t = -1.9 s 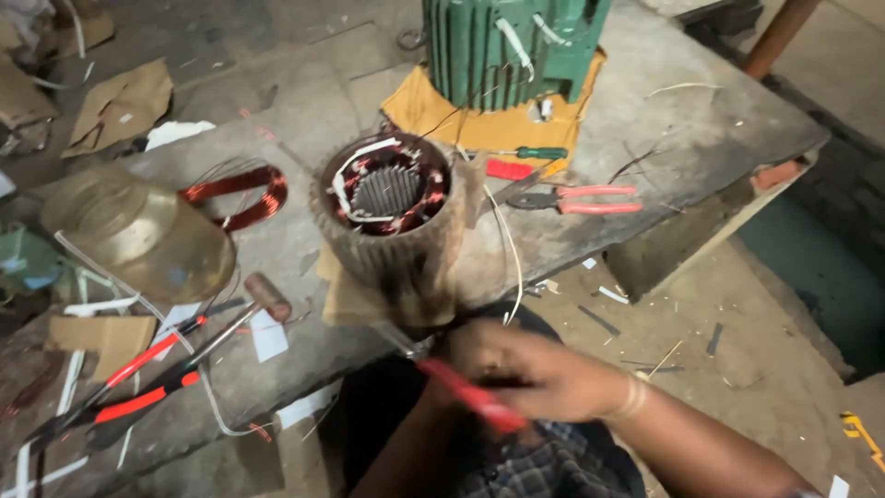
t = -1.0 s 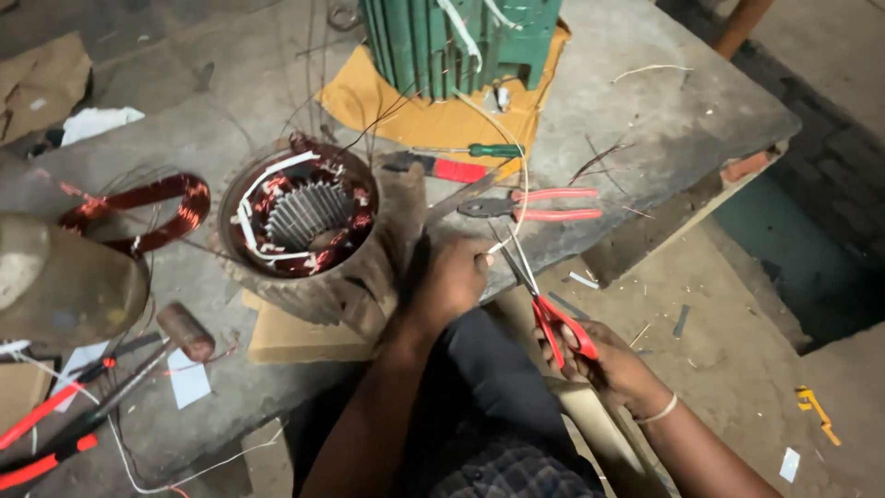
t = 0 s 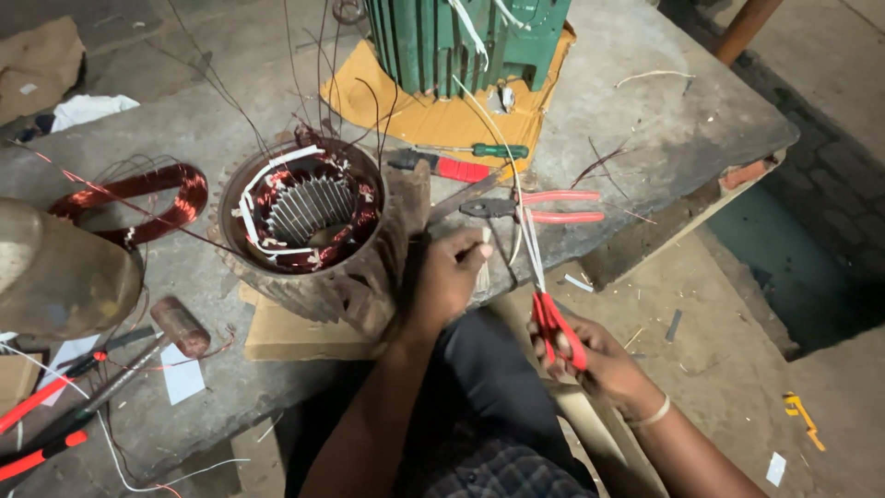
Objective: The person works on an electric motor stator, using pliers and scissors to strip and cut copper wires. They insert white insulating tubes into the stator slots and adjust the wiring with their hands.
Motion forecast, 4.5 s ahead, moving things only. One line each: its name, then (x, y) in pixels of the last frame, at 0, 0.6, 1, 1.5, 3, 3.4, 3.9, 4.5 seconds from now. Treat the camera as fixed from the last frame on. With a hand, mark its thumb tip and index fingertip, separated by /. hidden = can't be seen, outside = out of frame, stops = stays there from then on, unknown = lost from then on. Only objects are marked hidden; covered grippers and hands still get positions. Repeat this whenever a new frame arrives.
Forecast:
red-handled scissors: (543, 304) (563, 323) (551, 295) (522, 284) (493, 284) stops
long white insulating sleeve: (513, 163) (519, 159) (516, 155) (493, 186) stops
short white sleeve piece: hidden hidden hidden (464, 358) (13, 360) (57, 406) (36, 437) (139, 416)
short white sleeve piece: hidden hidden hidden (470, 363) (13, 368) (43, 386) (82, 410) (130, 438)
left hand: (486, 250)/(486, 240) (475, 240)/(478, 235) (486, 268)/(487, 263) (452, 351)/(461, 342) (67, 351)/(65, 328) (99, 368)/(85, 355) (76, 376)/(33, 353) (129, 382)/(108, 368)
right hand: (561, 343)/(535, 333) (613, 352)/(540, 364) (602, 314)/(528, 333) (552, 311)/(545, 296) (131, 353)/(131, 336) (122, 363)/(134, 361) (139, 358)/(153, 353) (168, 361)/(168, 363)

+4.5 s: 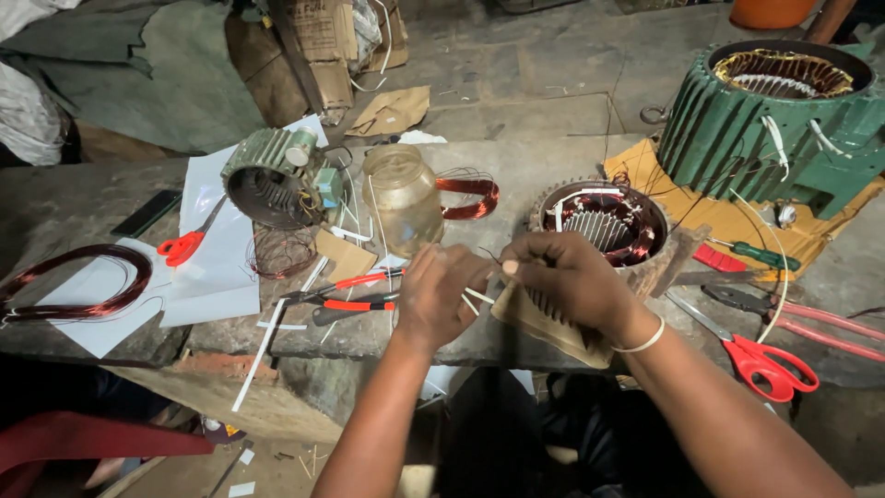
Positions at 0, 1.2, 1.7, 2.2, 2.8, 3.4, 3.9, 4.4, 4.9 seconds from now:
short white sleeve piece: (478, 295) (443, 269) (460, 260) (442, 264) (452, 258) (451, 260) (391, 244) (421, 243) (421, 239)
short white sleeve piece: (469, 304) hidden hidden (431, 272) (443, 270) (409, 257) (382, 248) (415, 253) (407, 249)
left hand: (478, 275)/(486, 258) (462, 268)/(472, 258) (478, 261)/(489, 264) (469, 257)/(477, 253) (474, 252)/(485, 253) (472, 256)/(476, 255) (411, 244)/(418, 224) (431, 245)/(445, 231) (429, 237)/(443, 227)
right hand: (510, 271)/(502, 274) (503, 265)/(504, 266) (496, 267)/(499, 262) (494, 267)/(499, 264) (499, 257)/(500, 247) (491, 262)/(494, 256) (496, 250)/(506, 247) (494, 245)/(499, 239) (493, 244)/(499, 244)

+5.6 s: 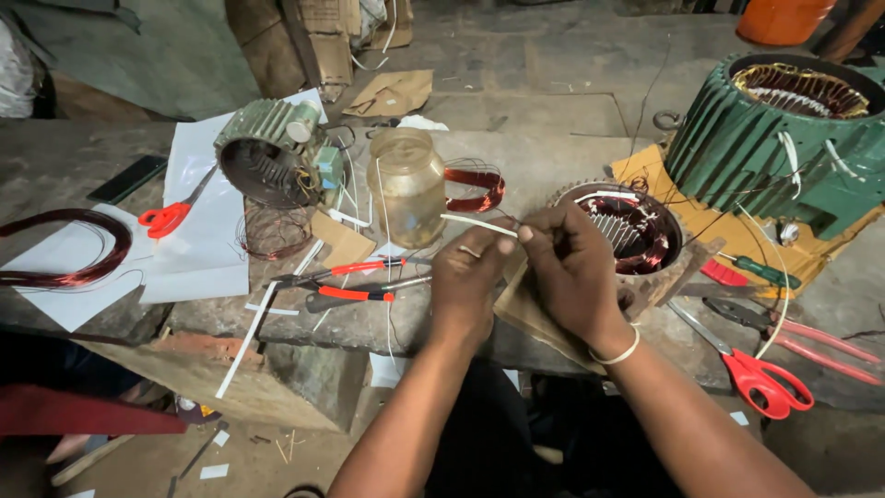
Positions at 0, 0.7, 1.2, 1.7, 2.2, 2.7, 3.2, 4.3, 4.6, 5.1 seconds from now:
short white sleeve piece: (478, 224) (437, 199) (441, 205) (454, 209) (452, 210) (461, 215) (478, 220) (583, 239) (587, 246) (589, 258)
short white sleeve piece: (469, 252) (429, 242) (441, 246) (452, 247) (452, 247) (459, 248) (475, 251) (545, 215) (554, 206) (496, 221)
left hand: (508, 241)/(507, 225) (461, 216)/(470, 218) (476, 222)/(482, 220) (490, 229)/(492, 222) (487, 224)/(495, 223) (500, 234)/(502, 227) (518, 240)/(519, 233) (587, 194)/(578, 188) (594, 183)/(593, 177) (527, 220)/(515, 194)
right hand: (526, 231)/(532, 231) (518, 243)/(528, 245) (513, 243)/(525, 247) (515, 242)/(529, 251) (518, 239)/(532, 250) (521, 240)/(528, 252) (543, 257)/(546, 249) (603, 244)/(599, 235) (599, 258)/(608, 250) (638, 261)/(642, 241)

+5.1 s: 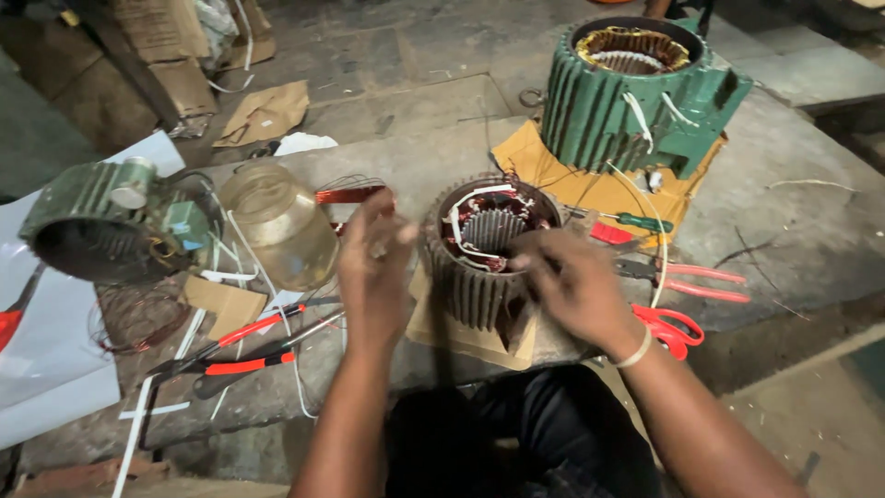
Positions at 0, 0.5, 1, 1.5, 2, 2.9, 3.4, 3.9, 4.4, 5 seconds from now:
short white sleeve piece: (379, 249) (386, 369) (555, 246) (563, 239) (461, 178) (462, 179) (465, 179) (460, 177) (478, 182) (505, 184)
left hand: (410, 242)/(394, 216) (408, 385)/(418, 368) (530, 250)/(542, 235) (543, 249)/(544, 240) (494, 196)/(499, 186) (496, 201)/(504, 194) (499, 200)/(505, 199) (500, 201)/(502, 199) (513, 206)/(515, 202) (532, 218)/(532, 219)
right hand: (526, 260)/(526, 239) (572, 215)/(567, 207) (559, 260)/(567, 254) (553, 258)/(548, 253) (530, 218)/(533, 228) (524, 215)/(524, 224) (524, 218)/(526, 223) (522, 218)/(527, 219) (531, 224)/(525, 218) (544, 237)/(533, 225)

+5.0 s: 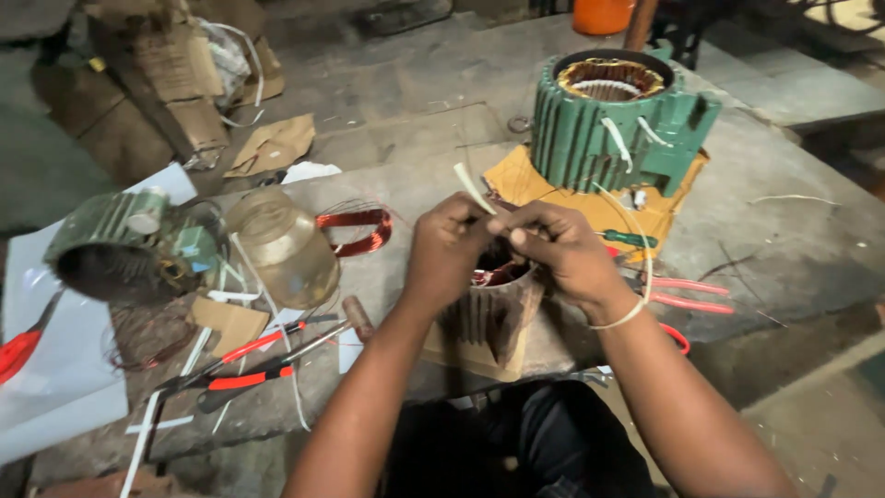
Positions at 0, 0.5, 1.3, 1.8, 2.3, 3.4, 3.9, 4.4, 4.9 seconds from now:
short white sleeve piece: (474, 191) (486, 194) (483, 183) (488, 183) (487, 169) (488, 178) (494, 197) hidden hidden
left hand: (499, 221)/(500, 222) (511, 226)/(502, 225) (520, 211)/(506, 218) (514, 206)/(521, 194) (515, 199)/(516, 201) (510, 198)/(504, 191) (527, 214)/(507, 220) (531, 234)/(527, 233) (533, 237)/(527, 235)
right hand: (513, 239)/(504, 229) (524, 233)/(519, 224) (521, 238)/(518, 234) (523, 240)/(516, 227) (522, 246)/(516, 236) (521, 245)/(512, 237) (520, 247)/(520, 238) (535, 224)/(529, 200) (525, 204)/(517, 196)

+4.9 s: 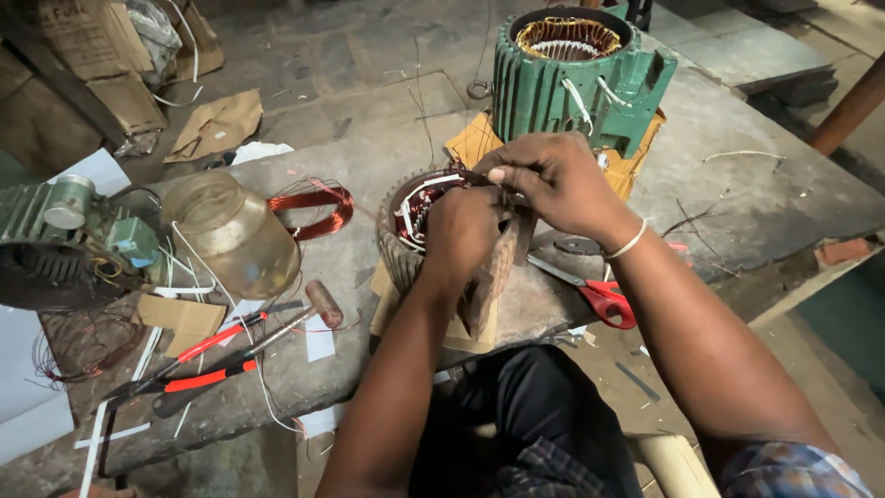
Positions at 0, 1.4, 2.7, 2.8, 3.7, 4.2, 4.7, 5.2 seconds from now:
left hand: (503, 207)/(497, 206) (421, 355)/(405, 318) (456, 275)/(471, 267) (456, 273)/(471, 265) (456, 272)/(469, 263) (462, 273)/(472, 264) stops
right hand: (496, 172)/(487, 164) (563, 206)/(556, 185) (518, 264)/(511, 251) (517, 271)/(511, 260) (500, 288)/(511, 275) (494, 299)/(519, 287) (490, 294)/(515, 287) (510, 297)/(503, 281)

